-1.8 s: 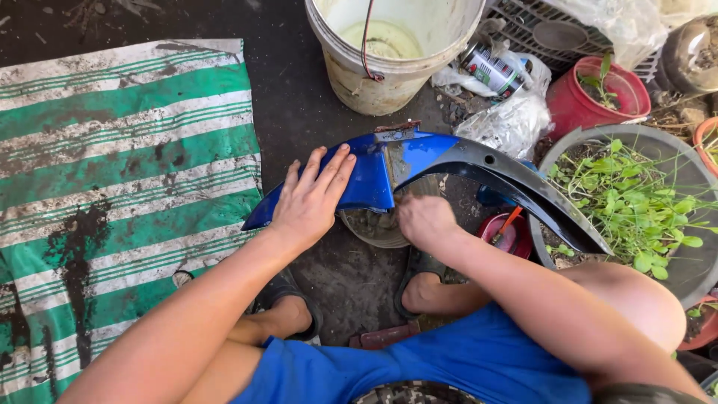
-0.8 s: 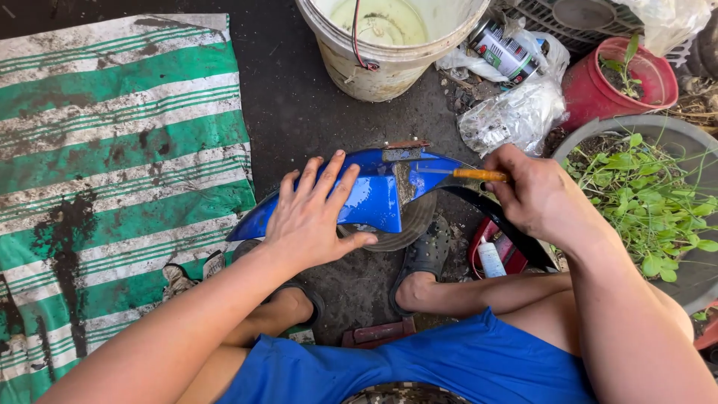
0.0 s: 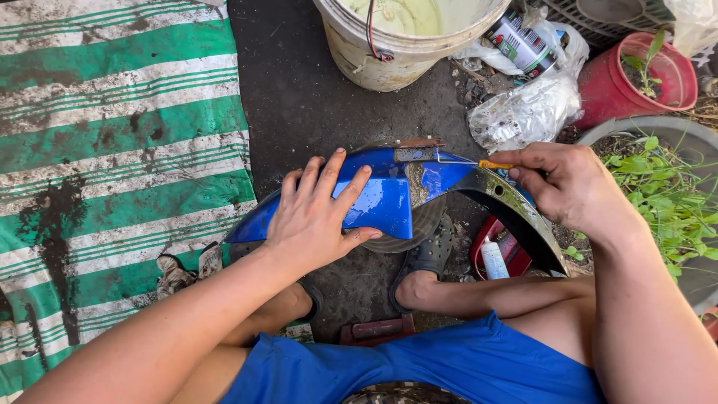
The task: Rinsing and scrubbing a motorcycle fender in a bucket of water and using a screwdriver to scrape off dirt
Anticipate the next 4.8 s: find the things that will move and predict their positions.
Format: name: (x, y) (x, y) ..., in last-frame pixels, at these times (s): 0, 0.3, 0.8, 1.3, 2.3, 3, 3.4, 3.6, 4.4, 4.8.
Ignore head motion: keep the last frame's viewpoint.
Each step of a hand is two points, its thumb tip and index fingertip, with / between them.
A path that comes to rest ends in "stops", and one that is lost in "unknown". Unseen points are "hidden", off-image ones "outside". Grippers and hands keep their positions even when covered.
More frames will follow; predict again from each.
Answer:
orange-handled screwdriver: (480, 164) (475, 160) (457, 159) (468, 153) (463, 155) (465, 153) (466, 148) (478, 144) stops
right hand: (516, 171)/(492, 158) (520, 167)/(486, 155) (496, 164)/(465, 154) (509, 156)/(477, 147) (504, 162)/(473, 153) (497, 156)/(478, 146) (494, 145)/(479, 144) (506, 141)/(493, 143) (508, 142)/(497, 142) (506, 147)/(498, 143)

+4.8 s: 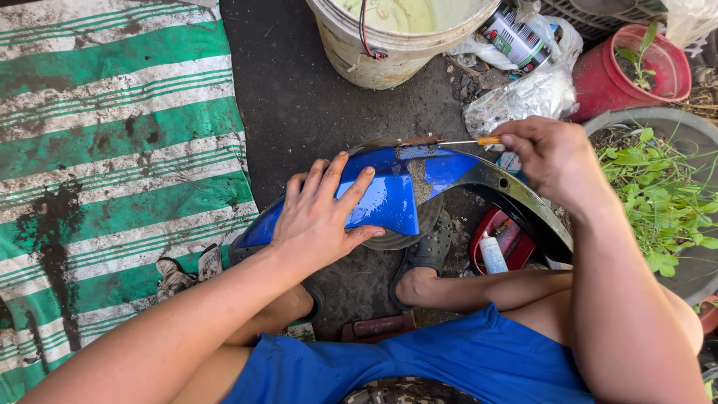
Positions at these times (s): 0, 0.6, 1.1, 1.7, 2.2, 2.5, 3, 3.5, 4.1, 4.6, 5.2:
orange-handled screwdriver: (478, 141) (484, 142) (459, 143) (471, 150) (464, 154) (475, 168) (457, 171) (472, 170) (469, 166) (461, 163) (470, 175)
right hand: (501, 143)/(493, 139) (509, 143)/(499, 137) (485, 142)/(473, 136) (492, 157)/(482, 145) (486, 154)/(476, 150) (492, 166)/(478, 165) (470, 168)/(458, 170) (484, 165)/(474, 166) (477, 163)/(474, 167) (470, 156)/(461, 161) (480, 170)/(473, 171)

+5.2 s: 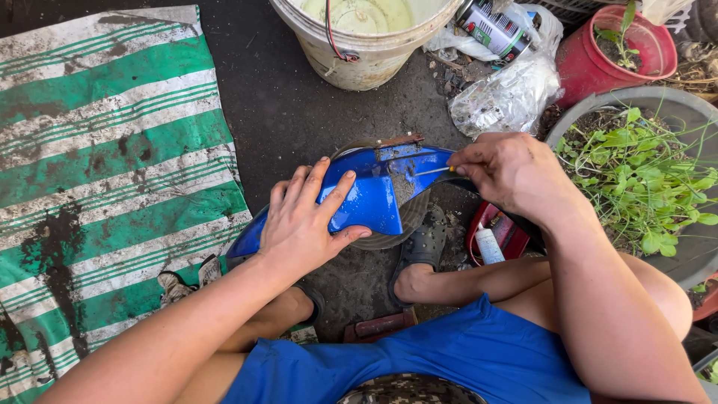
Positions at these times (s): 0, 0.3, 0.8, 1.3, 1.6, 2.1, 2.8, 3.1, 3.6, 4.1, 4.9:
orange-handled screwdriver: (450, 168) (432, 177) (446, 171) (427, 180) (444, 177) (431, 187) (434, 197) (431, 215) (433, 212) (430, 217) (426, 225)
right hand: (459, 163)/(453, 164) (439, 176)/(429, 177) (454, 167)/(450, 171) (432, 178)/(424, 178) (452, 175)/(452, 180) (433, 184)/(430, 188) (439, 197)/(440, 201) (440, 215)/(437, 219) (442, 215)/(445, 219) (442, 211)/(441, 220) (439, 233)/(438, 236)

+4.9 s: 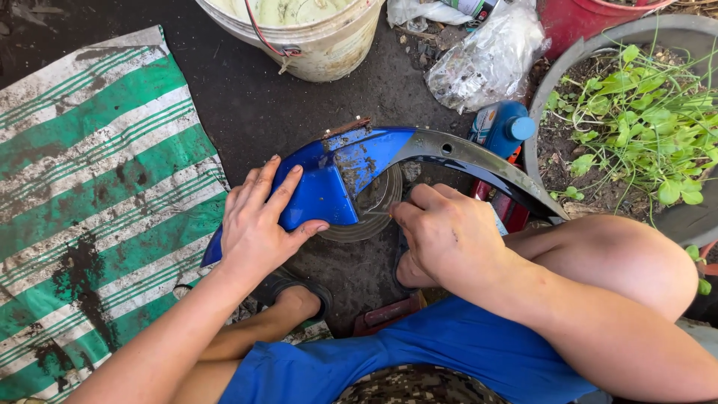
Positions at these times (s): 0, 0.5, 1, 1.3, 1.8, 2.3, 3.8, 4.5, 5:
orange-handled screwdriver: (388, 213) (380, 192) (382, 183) (383, 181) (385, 180) (391, 172) (384, 185) (386, 198) (388, 178)
right hand: (401, 220)/(403, 223) (389, 194)/(392, 198) (389, 181)/(396, 188) (394, 180)/(401, 188) (395, 181)/(405, 189) (401, 174)/(404, 175) (397, 183)/(397, 187) (398, 194)/(405, 204) (400, 174)/(405, 186)

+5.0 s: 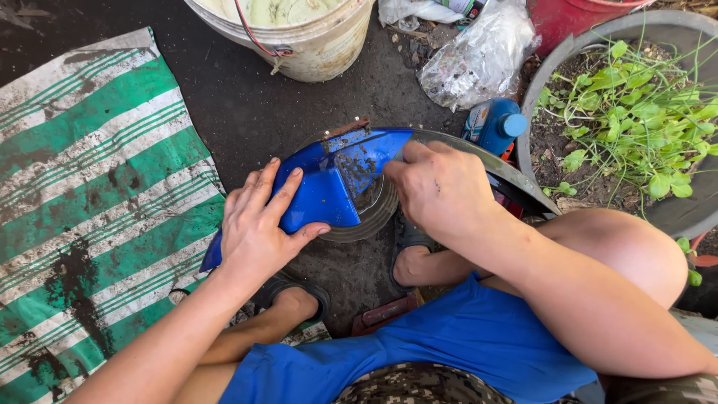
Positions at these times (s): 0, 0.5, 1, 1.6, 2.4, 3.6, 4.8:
blue and black motorcycle fender: (358, 164) (363, 163) (359, 166) (331, 162) (346, 165) (316, 125) (309, 77)
orange-handled screwdriver: (383, 175) (423, 186) hidden hidden hidden hidden hidden
left hand: (327, 229)/(300, 172) (325, 230)/(299, 163) (295, 210)/(317, 163) (275, 198)/(295, 168) (286, 217)/(291, 164) (226, 152)/(234, 131) (219, 105)/(226, 81)
right hand: (395, 171)/(400, 183) (432, 188)/(437, 184) (388, 206)/(389, 205) (345, 189)/(350, 190) (346, 208)/(354, 205) (361, 213)/(369, 200) (360, 211)/(364, 181)

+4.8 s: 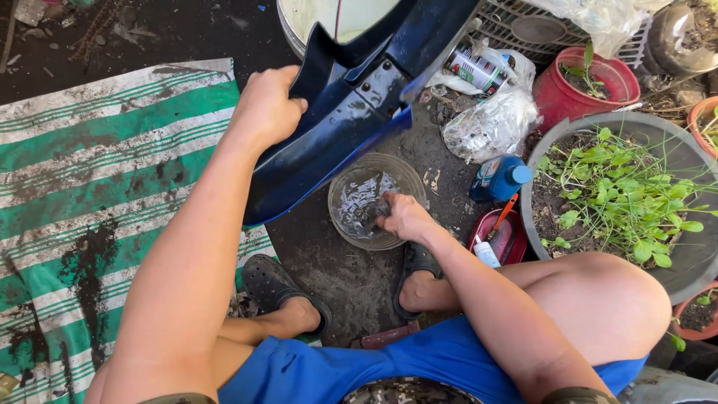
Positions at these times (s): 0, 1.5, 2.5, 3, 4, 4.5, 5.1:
blue and black motorcycle fender: (370, 95) (369, 167) (369, 166) (376, 164) (358, 117) (365, 139) (365, 161)
wet gray scrubbing rag: (383, 210) (380, 136) (360, 168) (366, 209) (373, 207) (374, 197) (417, 177)
left hand: (301, 102)/(308, 88) (307, 187)/(330, 166) (311, 185)/(332, 164) (307, 180)/(332, 160) (272, 151)/(299, 128) (290, 169)/(318, 144) (309, 187)/(330, 165)
right hand: (380, 220)/(385, 198) (365, 166)/(359, 143) (367, 191)/(352, 165) (389, 225)/(365, 214) (392, 240)/(387, 223) (384, 216)/(382, 206) (428, 198)/(416, 173)

